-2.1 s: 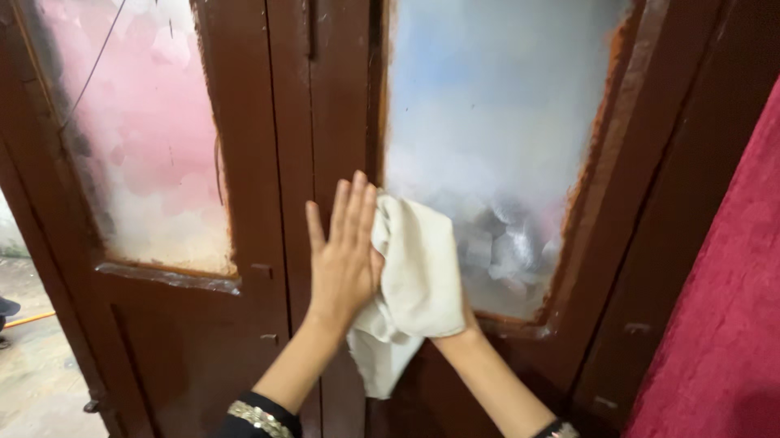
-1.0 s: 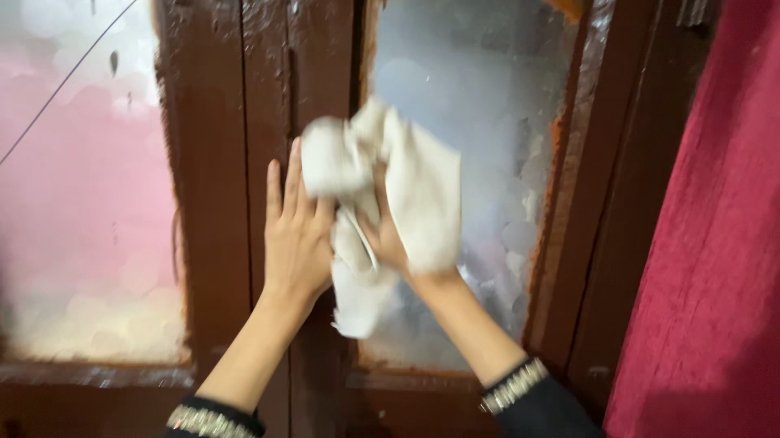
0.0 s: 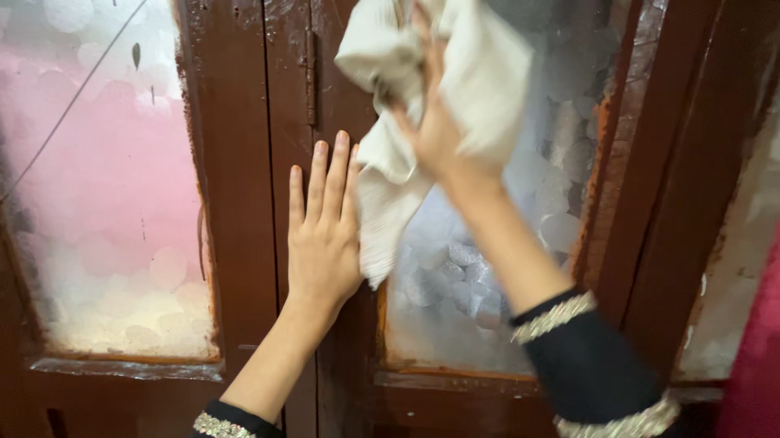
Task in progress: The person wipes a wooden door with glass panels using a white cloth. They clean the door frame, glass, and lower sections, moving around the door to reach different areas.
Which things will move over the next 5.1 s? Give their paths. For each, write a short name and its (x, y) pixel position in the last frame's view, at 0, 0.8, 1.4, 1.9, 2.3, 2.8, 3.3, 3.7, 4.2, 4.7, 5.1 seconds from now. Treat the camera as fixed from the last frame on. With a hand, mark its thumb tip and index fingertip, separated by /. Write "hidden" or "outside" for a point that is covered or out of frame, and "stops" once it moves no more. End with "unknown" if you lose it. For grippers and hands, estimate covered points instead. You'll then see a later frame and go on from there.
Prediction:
white cloth: (427, 91) (575, 244) outside (402, 416) outside outside outside outside outside outside outside
brown wooden folding door with glass panels: (292, 262) (296, 266) (298, 299) (303, 319) outside stops
left hand: (369, 214)/(351, 151) (370, 255)/(358, 200) (364, 399)/(344, 352) outside/(304, 411) outside outside outside outside outside outside outside
right hand: (442, 88)/(426, 38) (452, 226)/(482, 181) (475, 413)/(482, 385) outside/(373, 402) outside outside/(291, 435) outside outside outside outside outside

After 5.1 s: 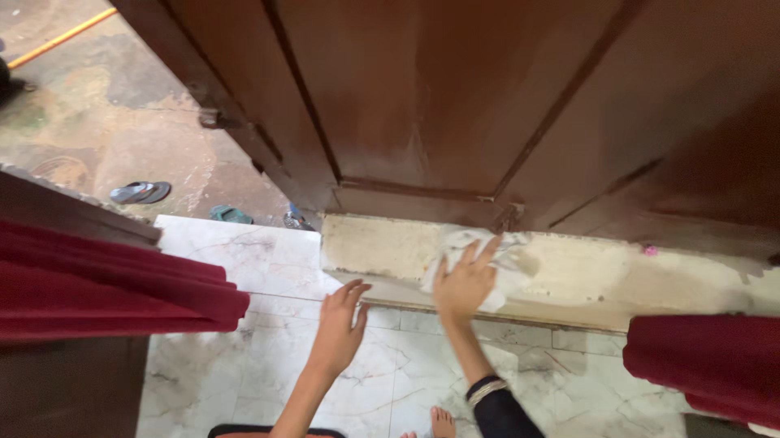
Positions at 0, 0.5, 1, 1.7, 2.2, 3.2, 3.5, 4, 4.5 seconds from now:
white cloth: (475, 262) (362, 240) (488, 257) (328, 238) (381, 243) (436, 239) (455, 248) (604, 262) (497, 253)
left hand: (365, 307)/(367, 284) (352, 278)/(341, 252) (409, 289)/(416, 264) (292, 291)/(303, 265) (305, 279)/(316, 254) (369, 289)/(383, 265) (419, 298)/(432, 274) (468, 308)/(478, 282) (409, 299)/(414, 269)
right hand: (444, 256)/(481, 239) (354, 267)/(351, 230) (487, 278)/(488, 240) (326, 256)/(313, 236) (411, 238)/(414, 241) (474, 250)/(474, 252) (499, 258)/(486, 245) (628, 274)/(601, 253) (501, 272)/(476, 253)

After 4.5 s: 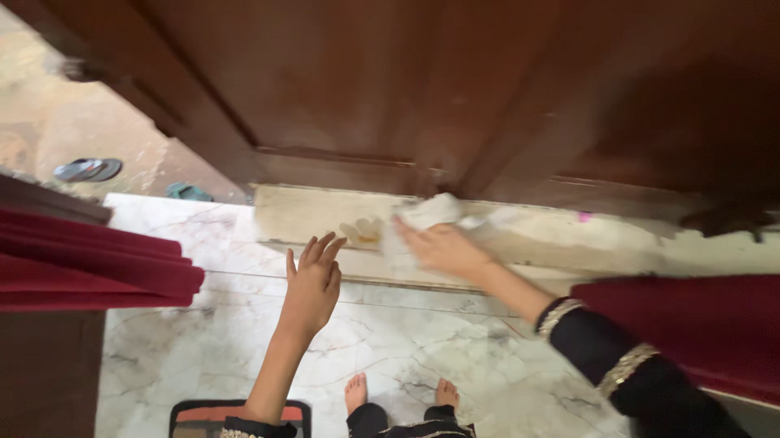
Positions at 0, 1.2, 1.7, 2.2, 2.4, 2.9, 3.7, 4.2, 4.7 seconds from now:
white cloth: (424, 221) (186, 132) (161, 136) (192, 160) (187, 159) (33, 141) (186, 111) outside outside
left hand: (332, 267)/(339, 238) (173, 157)/(153, 141) (144, 159)/(127, 150) (173, 170)/(167, 151) (170, 171)/(166, 154) (3, 139)/outside (147, 103)/(170, 83) outside outside
right hand: (429, 239)/(404, 221) (187, 153)/(151, 137) (158, 158)/(137, 152) (194, 183)/(190, 184) (192, 184)/(184, 179) (8, 168)/outside (176, 132)/(165, 96) outside outside

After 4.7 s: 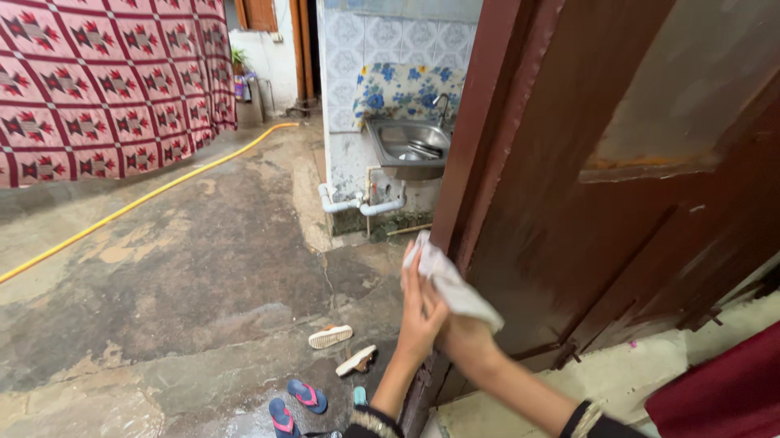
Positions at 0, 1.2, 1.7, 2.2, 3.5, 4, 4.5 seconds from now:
white cloth: (448, 282) (523, 52) (495, 111) outside hidden hidden hidden
left hand: (450, 295)/(418, 245) (382, 116)/(388, 80) (404, 63)/(425, 22) outside outside unknown
right hand: (431, 311)/(419, 278) (480, 71)/(461, 17) (463, 145)/(451, 84) outside outside unknown

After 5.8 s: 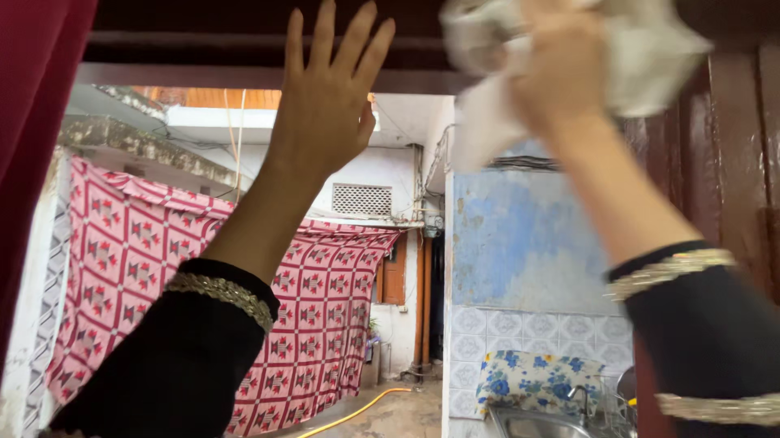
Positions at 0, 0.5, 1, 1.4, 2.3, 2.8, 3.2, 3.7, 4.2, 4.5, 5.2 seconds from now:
white cloth: (567, 61) (608, 79) (434, 78) (226, 63) (439, 73) (342, 50) (557, 59) (715, 65) (745, 267) (777, 423) outside
brown wooden folding door with glass panels: (719, 207) (719, 207) (719, 207) (719, 207) (719, 207) (719, 207) (719, 207) (719, 207) (719, 207) outside hidden
left hand: (365, 104)/(382, 26) (310, 124)/(312, 36) (206, 115)/(192, 22) (177, 107)/(133, 18) (212, 109)/(198, 19) (227, 104)/(210, 18) (284, 123)/(278, 38) (421, 132)/(432, 51) (568, 340)/(566, 268) outside outside
right hand: (514, 45)/(514, 25) (521, 59)/(554, 13) (374, 48)/(368, 37) (196, 56)/(169, 15) (369, 54)/outside (300, 77)/(260, 21) (515, 81)/(518, 41) (754, 66)/(734, 32) (745, 298)/(720, 245) outside/(724, 392) outside

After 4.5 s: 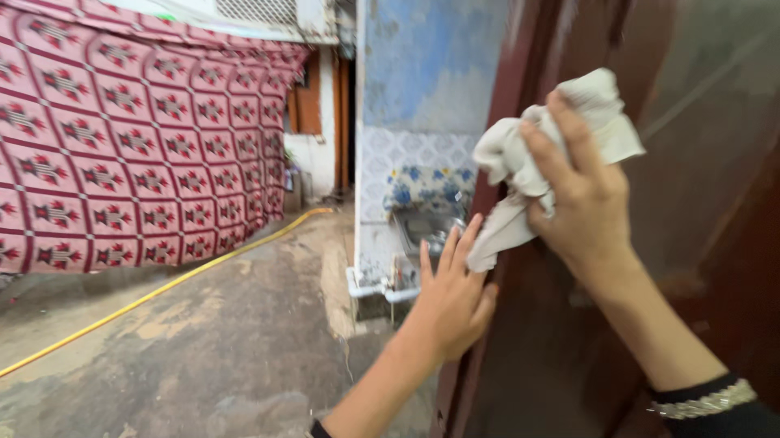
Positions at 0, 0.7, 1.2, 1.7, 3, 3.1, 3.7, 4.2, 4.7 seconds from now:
white cloth: (555, 146) (700, 247) (634, 292) (663, 307) outside outside (701, 390) (725, 341) (676, 423)
brown wooden folding door with glass panels: (634, 243) (751, 323) outside outside (775, 288) (750, 285) (735, 310) (664, 340) (657, 358)
left hand: (491, 286)/(486, 227) (529, 328)/(546, 282) (561, 273)/(567, 233) (566, 276)/(572, 235) (655, 319)/(675, 279) (681, 325)/(695, 284) (688, 332)/(686, 297) (660, 403)/(646, 369) (648, 408)/(638, 371)
right hand: (529, 181)/(526, 125) (670, 270)/(694, 215) (602, 305)/(600, 278) (619, 319)/(625, 286) (757, 312)/(747, 297) outside/(776, 267) (683, 400)/(669, 381) (680, 343)/(702, 323) (650, 426)/(651, 405)

